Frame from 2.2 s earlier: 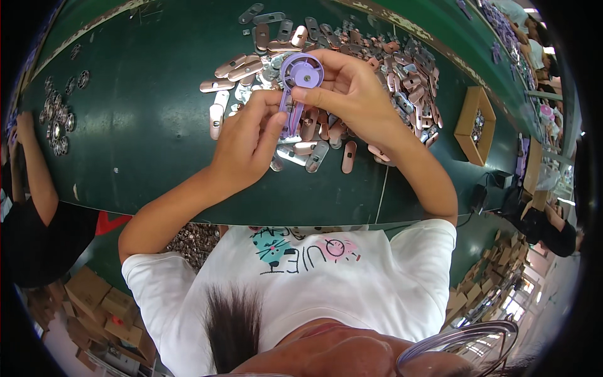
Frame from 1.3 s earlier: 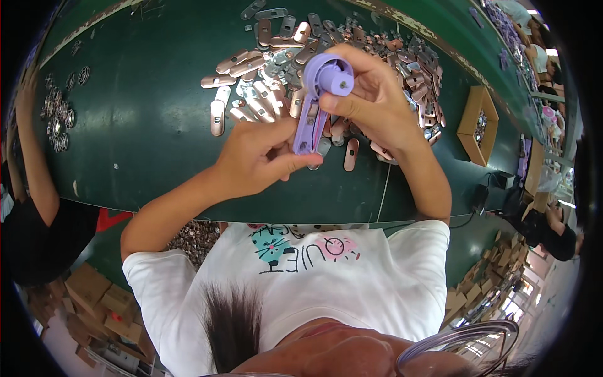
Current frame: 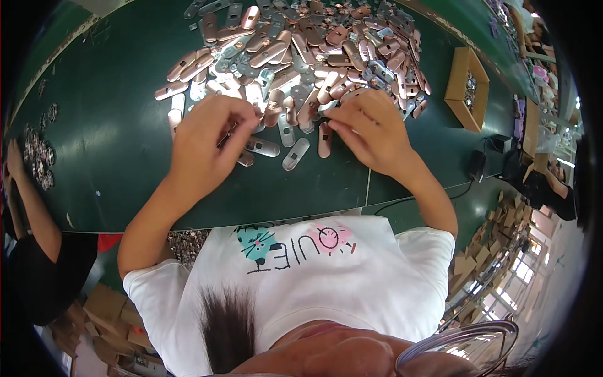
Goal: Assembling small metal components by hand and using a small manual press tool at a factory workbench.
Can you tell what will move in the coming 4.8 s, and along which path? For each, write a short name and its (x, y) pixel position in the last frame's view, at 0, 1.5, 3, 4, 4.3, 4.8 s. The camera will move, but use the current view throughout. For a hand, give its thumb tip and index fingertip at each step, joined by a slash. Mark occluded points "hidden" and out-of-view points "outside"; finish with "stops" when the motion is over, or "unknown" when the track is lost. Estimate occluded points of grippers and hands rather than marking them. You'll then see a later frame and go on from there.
oval metal cover plate: hidden (230, 88) (259, 111) stops
left hand: (250, 124)/(246, 117) (216, 80)/(232, 81) (251, 115)/(256, 104) (260, 125)/(262, 112) stops
right hand: (338, 124)/(336, 114) (294, 97)/(290, 89) (270, 116)/(267, 100) (276, 120)/(267, 107) (276, 118)/(273, 109) (271, 119)/(270, 110)

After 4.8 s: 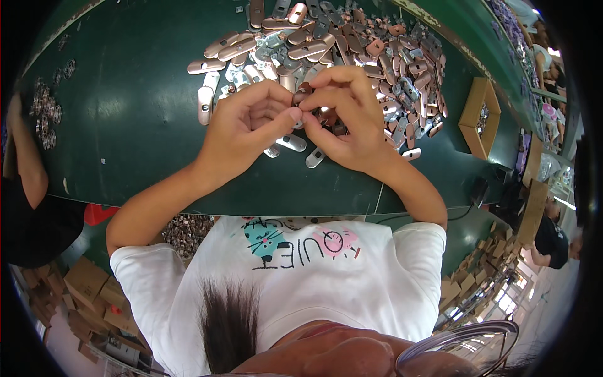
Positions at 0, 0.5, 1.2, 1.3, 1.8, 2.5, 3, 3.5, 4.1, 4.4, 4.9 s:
purple plastic fan housing: hidden hidden hidden outside outside outside outside outside (324, 42) (296, 53) (287, 64)
oval metal cover plate: (301, 104) (299, 116) (309, 117) (301, 95) (255, 62) (271, 76) (262, 70) (269, 72) (282, 79) (285, 89) hidden
left hand: (294, 113)/(296, 108) (291, 126)/(288, 121) (300, 130)/(297, 123) (293, 108)/(293, 106) (249, 61)/(252, 63) (265, 73)/(269, 77) (259, 68)/(261, 72) (263, 72)/(263, 74) (265, 78)/(278, 73) (270, 85)/(285, 79) (276, 92)/(288, 84)
right hand: (305, 114)/(309, 105) (323, 113)/(324, 102) outside outside outside outside outside outside (326, 1)/(313, 15) (284, 32)/(285, 27) (268, 52)/(273, 29)

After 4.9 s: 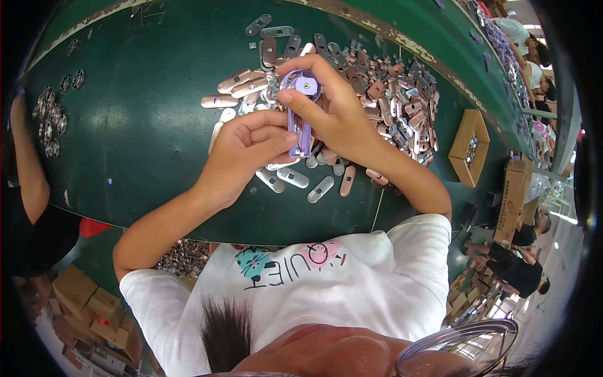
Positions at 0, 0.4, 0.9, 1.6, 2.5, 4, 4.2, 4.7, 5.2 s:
purple plastic fan housing: (301, 111) (295, 113) (304, 111) (315, 112) outside outside stops
oval metal cover plate: hidden hidden hidden hidden hidden (265, 89) (269, 92) (268, 94) (272, 102)
left hand: (285, 133)/(296, 125) (286, 139)/(286, 128) (288, 137)/(285, 116) (304, 170)/(288, 156) (273, 118)/(278, 91) (261, 92)/(265, 87) (265, 96)/(272, 87) (263, 98)/(268, 89) (268, 110)/(268, 108)
right hand: (282, 96)/(286, 72) (292, 111)/(280, 80) (304, 121)/(298, 78) (321, 105)/(307, 84) outside (284, 89)/(274, 72) (281, 95)/(274, 83) (278, 95)/(274, 84) (298, 28)/(293, 19)

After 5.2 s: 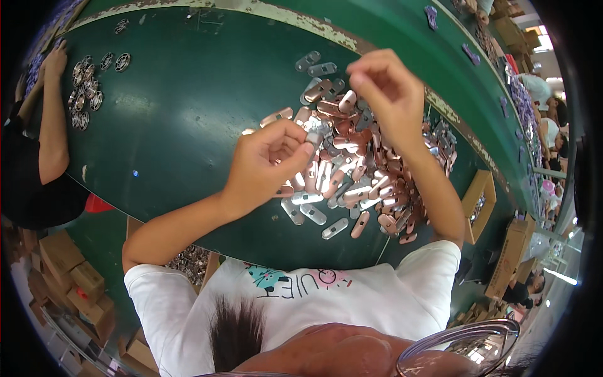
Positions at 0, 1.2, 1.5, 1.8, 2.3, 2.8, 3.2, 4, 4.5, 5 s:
purple plastic fan housing: hidden hidden hidden hidden hidden hidden hidden outside (375, 73) (335, 145)
oval metal cover plate: (313, 142) (323, 160) (328, 167) (329, 167) hidden hidden hidden (322, 147) (312, 146) hidden
left hand: (309, 149)/(308, 146) (310, 166)/(313, 157) (315, 172)/(315, 164) (313, 173)/(315, 166) (319, 186)/(321, 181) (321, 199)/(327, 190) (320, 185)/(329, 180) (313, 152)/(314, 148) (304, 144)/(309, 139) (314, 156)/(325, 156)
right hand: (351, 79)/(348, 69) outside outside outside outside outside outside outside (366, 57)/(369, 45) (322, 141)/(340, 106)

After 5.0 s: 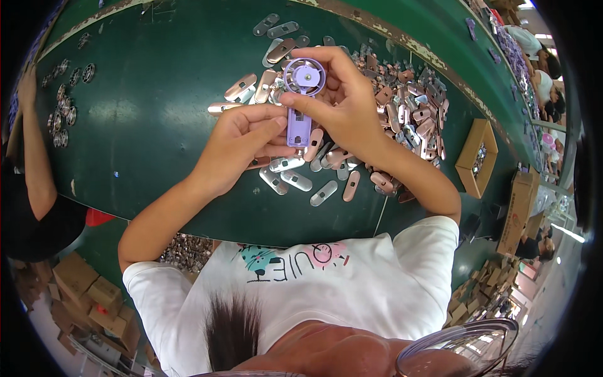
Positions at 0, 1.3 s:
left hand: (281, 118)/(295, 116) (278, 125)/(282, 120)
right hand: (285, 99)/(299, 59) (296, 120)/(286, 69)

